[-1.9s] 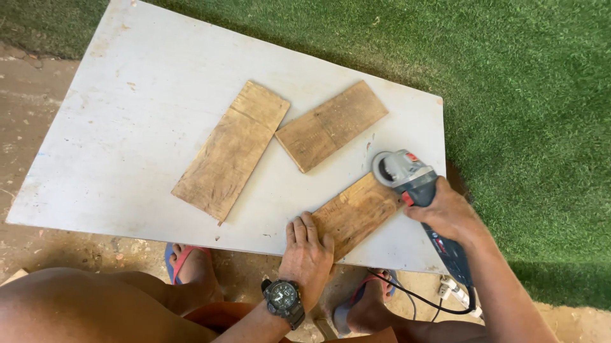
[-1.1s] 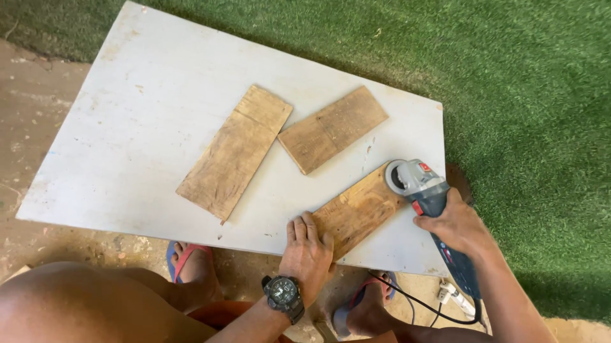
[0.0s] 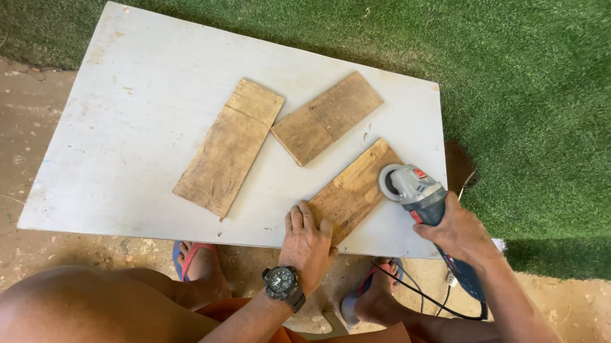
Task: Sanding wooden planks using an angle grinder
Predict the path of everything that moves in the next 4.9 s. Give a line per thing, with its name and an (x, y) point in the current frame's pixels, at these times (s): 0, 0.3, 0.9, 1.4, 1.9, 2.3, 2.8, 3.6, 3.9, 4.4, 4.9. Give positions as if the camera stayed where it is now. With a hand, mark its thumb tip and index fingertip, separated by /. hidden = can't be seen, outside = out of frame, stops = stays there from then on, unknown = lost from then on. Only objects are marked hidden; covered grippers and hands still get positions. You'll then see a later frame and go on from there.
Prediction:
angle grinder: (432, 212) (408, 219) (412, 215) (426, 218) (447, 202) (431, 199) (435, 194) (435, 189) (413, 213) (403, 213) (427, 184)
right hand: (413, 231)/(435, 201) (390, 243)/(413, 212) (396, 236)/(419, 213) (409, 240)/(429, 209) (428, 219)/(453, 193) (414, 220)/(435, 186) (415, 214)/(437, 185) (417, 208)/(439, 181) (398, 233)/(420, 207) (386, 234)/(408, 207) (411, 205)/(433, 173)

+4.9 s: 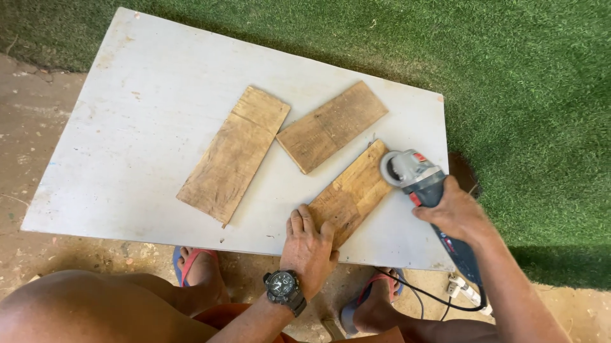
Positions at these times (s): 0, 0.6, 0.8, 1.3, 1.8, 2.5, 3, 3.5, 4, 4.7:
angle grinder: (431, 194) (434, 188) (417, 199) (417, 189) (413, 184) (428, 168) (413, 171) (419, 198) (418, 227) (446, 196)
right hand: (414, 215)/(437, 184) (415, 208)/(438, 179) (398, 220)/(418, 193) (398, 208)/(421, 184) (396, 202)/(419, 176) (409, 189)/(430, 163) (396, 190)/(420, 169) (401, 218)/(423, 194) (401, 250)/(425, 215) (425, 213)/(448, 192)

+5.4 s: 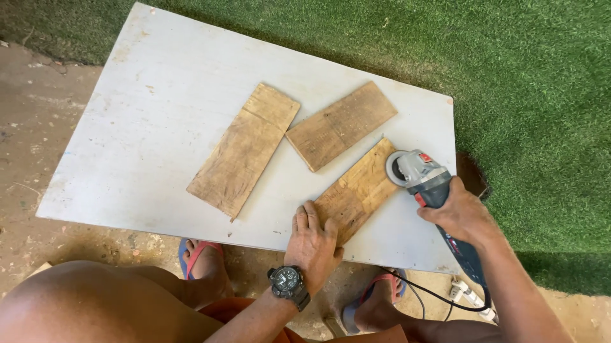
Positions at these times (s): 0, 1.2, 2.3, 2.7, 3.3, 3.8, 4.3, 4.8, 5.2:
angle grinder: (437, 195) (407, 186) (480, 194) (527, 246) (525, 248) (503, 239) (421, 227) (435, 207) (416, 227)
wooden plank with nail holes: (355, 193) (355, 192) (342, 208) (363, 232) (376, 226) (353, 193) (347, 197) stops
left hand: (341, 250)/(326, 228) (341, 250)/(325, 229) (319, 271)/(307, 240) (357, 323)/(352, 292) (331, 251)/(360, 193) (343, 261)/(321, 200) (336, 255)/(315, 211) (337, 257)/(321, 220) (335, 256)/(321, 223)
right hand: (418, 214)/(443, 188) (389, 208)/(411, 174) (455, 191)/(474, 174) (516, 237)/(511, 230) (516, 240)/(524, 234) (480, 234)/(495, 218) (402, 246)/(432, 228) (416, 221)/(445, 204) (399, 245)/(425, 221)

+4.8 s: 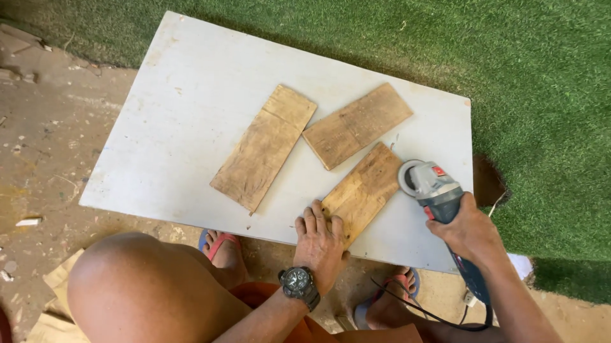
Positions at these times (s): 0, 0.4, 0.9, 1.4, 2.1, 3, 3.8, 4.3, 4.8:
angle grinder: (446, 209) (426, 228) (432, 227) (429, 208) (409, 212) (437, 212) (433, 203) (402, 208) (406, 200)
left hand: (347, 255)/(332, 219) (346, 255)/(332, 222) (343, 255)/(333, 223) (344, 256)/(332, 227) (344, 256)/(331, 232) stops
right hand: (427, 222)/(457, 206) (408, 245)/(436, 223) (413, 241)/(441, 222) (414, 229)/(438, 197) (393, 230)/(419, 205) (417, 229)/(441, 211) (415, 221)/(437, 199) (389, 228)/(413, 202) (391, 223)/(412, 191)

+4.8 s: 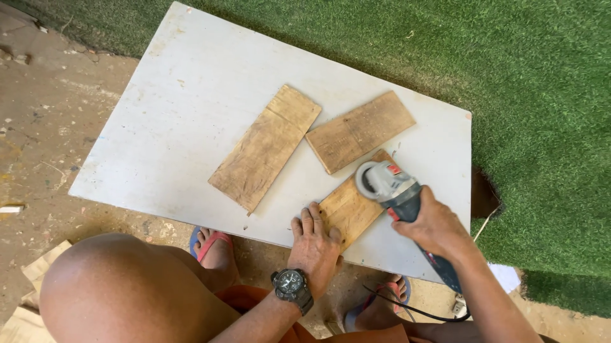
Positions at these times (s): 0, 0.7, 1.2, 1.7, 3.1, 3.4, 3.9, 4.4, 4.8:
angle grinder: (408, 207) (408, 199) (425, 177) (414, 196) (415, 214) (437, 202) (428, 200) (402, 229) (433, 186)
right hand: (392, 230)/(413, 199) (392, 223)/(413, 187) (407, 194)/(434, 175) (399, 216)/(421, 193) (395, 235)/(418, 201) (417, 221)/(444, 195) (409, 220)/(432, 193) (388, 250)/(411, 224) (414, 204)/(440, 185)

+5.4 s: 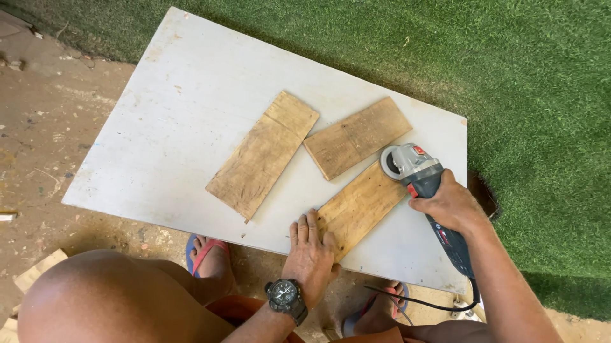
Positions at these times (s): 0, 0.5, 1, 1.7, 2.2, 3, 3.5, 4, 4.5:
angle grinder: (429, 186) (428, 186) (489, 205) (523, 271) (473, 261) (446, 253) (414, 276) (441, 264) (442, 258)
wooden plank with nail holes: (355, 211) (354, 211) (358, 211) (353, 201) (375, 192) (394, 184) (398, 186) (393, 186) (391, 183)
left hand: (337, 269)/(325, 238) (337, 268)/(325, 235) (336, 269)/(327, 240) (336, 235)/(328, 226) (344, 228)/(346, 201) (342, 206)/(362, 184) (331, 206)/(362, 191) stops
right hand: (410, 202)/(436, 186) (409, 205)/(432, 180) (462, 202)/(483, 180) (512, 263)/(505, 249) (452, 265)/(453, 247) (426, 264)/(444, 238) (397, 301)/(429, 259) (416, 280)/(444, 248) (419, 276)/(446, 243)

